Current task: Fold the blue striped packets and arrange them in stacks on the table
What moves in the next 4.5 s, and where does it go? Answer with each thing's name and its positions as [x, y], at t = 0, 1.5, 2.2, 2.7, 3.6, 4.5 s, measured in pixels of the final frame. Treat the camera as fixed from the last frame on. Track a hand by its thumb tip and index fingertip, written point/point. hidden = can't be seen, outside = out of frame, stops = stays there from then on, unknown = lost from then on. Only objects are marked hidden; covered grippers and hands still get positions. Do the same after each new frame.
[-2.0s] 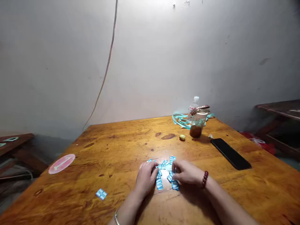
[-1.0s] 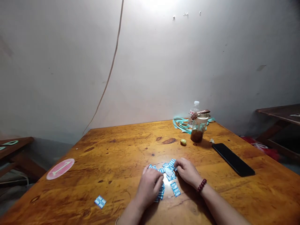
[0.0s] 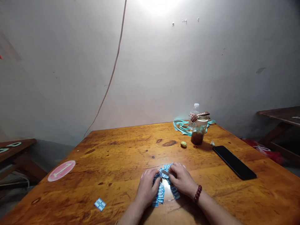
pile of blue striped packets: [165, 184] [161, 188] [163, 197] [165, 200] stops
folded blue striped packet: hidden hidden hidden hidden [158, 174] [163, 179]
left hand: [160, 178]/[164, 174] [154, 176]/[156, 178] [154, 177]/[157, 179] [154, 174]/[157, 175] [158, 174]/[160, 178] [165, 180]/[167, 187]
right hand: [171, 173]/[170, 176] [170, 176]/[166, 174] [175, 176]/[172, 180] [170, 179]/[167, 178] [171, 171]/[167, 162] [168, 176]/[164, 170]

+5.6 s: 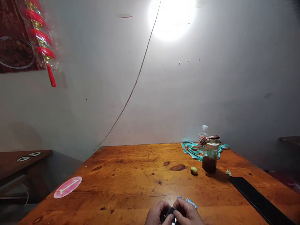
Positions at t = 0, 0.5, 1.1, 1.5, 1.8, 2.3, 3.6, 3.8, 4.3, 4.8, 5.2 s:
pile of blue striped packets: [190, 204] [190, 204] [190, 204] [190, 204] outside outside outside stops
folded blue striped packet: [171, 212] [171, 207] [172, 208] [165, 200] [163, 198] [155, 192] [162, 199] [169, 205] [172, 209] [171, 207] [172, 206]
blue striped packet: hidden hidden hidden hidden hidden [174, 201] [170, 204] [174, 208] hidden hidden hidden
left hand: [174, 214]/[173, 216] [172, 209]/[176, 213] [174, 211]/[176, 214] [165, 199]/[165, 202] [162, 197]/[163, 201] [155, 192]/[156, 192] [163, 197]/[163, 200] [170, 203]/[170, 207] [173, 209]/[172, 215] [171, 206]/[169, 213] [172, 205]/[174, 210]
right hand: [173, 209]/[175, 215] [175, 206]/[176, 212] [175, 204]/[176, 212] [185, 196]/[184, 201] [187, 207]/[182, 200] [178, 216]/[173, 210] [172, 210]/[169, 214] [174, 211]/[170, 206] [174, 215]/[171, 205] [175, 208]/[172, 204] [175, 204]/[179, 209]

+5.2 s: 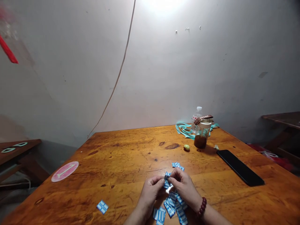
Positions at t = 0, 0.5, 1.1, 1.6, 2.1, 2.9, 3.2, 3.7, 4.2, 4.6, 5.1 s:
pile of blue striped packets: [171, 201] [171, 201] [171, 201] [171, 201] [171, 201] [170, 200] [172, 198] [173, 198] [173, 197] [173, 194] [174, 194]
folded blue striped packet: [167, 179] [167, 178] [166, 177] [166, 178] [154, 169] stops
left hand: [166, 179]/[168, 182] [165, 177]/[166, 178] [165, 178]/[166, 180] [166, 178]/[167, 181] [155, 171]/[157, 169] stops
right hand: [169, 177]/[172, 181] [169, 177]/[173, 181] [169, 177]/[172, 181] [169, 178]/[170, 181] [177, 168]/[176, 171] [172, 205]/[168, 197] [175, 187]/[175, 191] [173, 187]/[174, 192] [173, 177]/[170, 172] [173, 174]/[170, 170] [188, 192]/[188, 188]

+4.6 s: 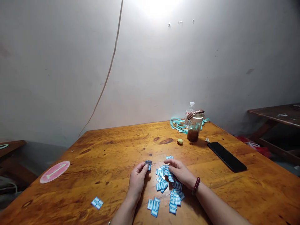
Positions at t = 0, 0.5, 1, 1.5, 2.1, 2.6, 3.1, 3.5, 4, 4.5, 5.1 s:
folded blue striped packet: [148, 164] [149, 164] [148, 165] [150, 164] [151, 166] [158, 170] [158, 170] [161, 173] [162, 172] [162, 176] [162, 179]
blue striped packet: hidden hidden hidden hidden [170, 182] [164, 171] [163, 170] hidden hidden hidden hidden
left hand: [149, 166]/[150, 164] [149, 165]/[151, 164] [149, 166]/[150, 164] [151, 166]/[152, 164] [152, 167]/[154, 166] [160, 173]/[161, 173] [160, 173]/[161, 172] [163, 175]/[164, 175] [161, 174]/[164, 175] [162, 177]/[164, 175] [162, 177]/[166, 180]
right hand: [167, 167]/[164, 164] [181, 182]/[180, 179] [171, 175]/[168, 174] [177, 196]/[174, 186] [171, 180]/[172, 183] [168, 177]/[160, 176] [169, 177]/[159, 172] [166, 172]/[164, 173] [165, 172]/[166, 175] [164, 174]/[166, 177] [164, 182]/[161, 175]

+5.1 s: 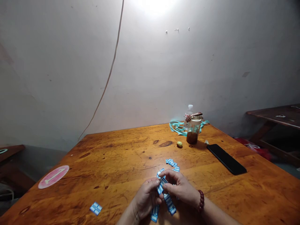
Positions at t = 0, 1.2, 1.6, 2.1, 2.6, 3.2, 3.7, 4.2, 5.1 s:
folded blue striped packet: [161, 182] [163, 179] [155, 172] [154, 172] [154, 172] [155, 172] [154, 172] [156, 173] [163, 179]
blue striped packet: hidden hidden hidden [176, 170] [174, 165] [171, 166] [176, 161] stops
blue striped packet: hidden hidden hidden hidden hidden hidden [179, 173] [179, 166] [166, 179]
left hand: [161, 180]/[166, 183] [162, 179]/[165, 182] [156, 174]/[157, 175] [155, 172]/[155, 174] [155, 173]/[155, 173] [156, 173]/[156, 173] [156, 173]/[156, 173] [156, 173]/[155, 175] [163, 178]/[163, 182]
right hand: [163, 185]/[160, 178] [164, 179]/[164, 182] [179, 161]/[177, 160] [179, 165]/[176, 167] [178, 164]/[176, 166] [176, 165]/[176, 167] [184, 169]/[183, 168] [180, 163]/[178, 165] [167, 180]/[167, 180]

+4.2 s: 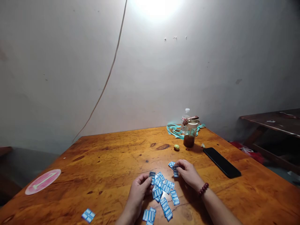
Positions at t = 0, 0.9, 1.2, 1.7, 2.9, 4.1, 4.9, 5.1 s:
folded blue striped packet: [152, 177] [159, 183] [158, 183] [159, 183] [158, 188] [158, 185] [160, 183] [157, 178]
blue striped packet: [176, 170] [163, 183] [162, 183] hidden hidden hidden hidden hidden
left hand: [152, 177]/[151, 179] [159, 182]/[159, 186] [159, 181]/[158, 185] [158, 181]/[158, 185] [157, 181]/[159, 183] [162, 188]/[161, 177] [160, 184]/[162, 185] [156, 179]/[158, 181]
right hand: [177, 166]/[175, 169] [164, 184]/[164, 184] [163, 184]/[163, 183] [163, 185]/[163, 181] [162, 187]/[159, 184] [161, 181]/[161, 180] [163, 181]/[161, 178] [163, 177]/[161, 176]

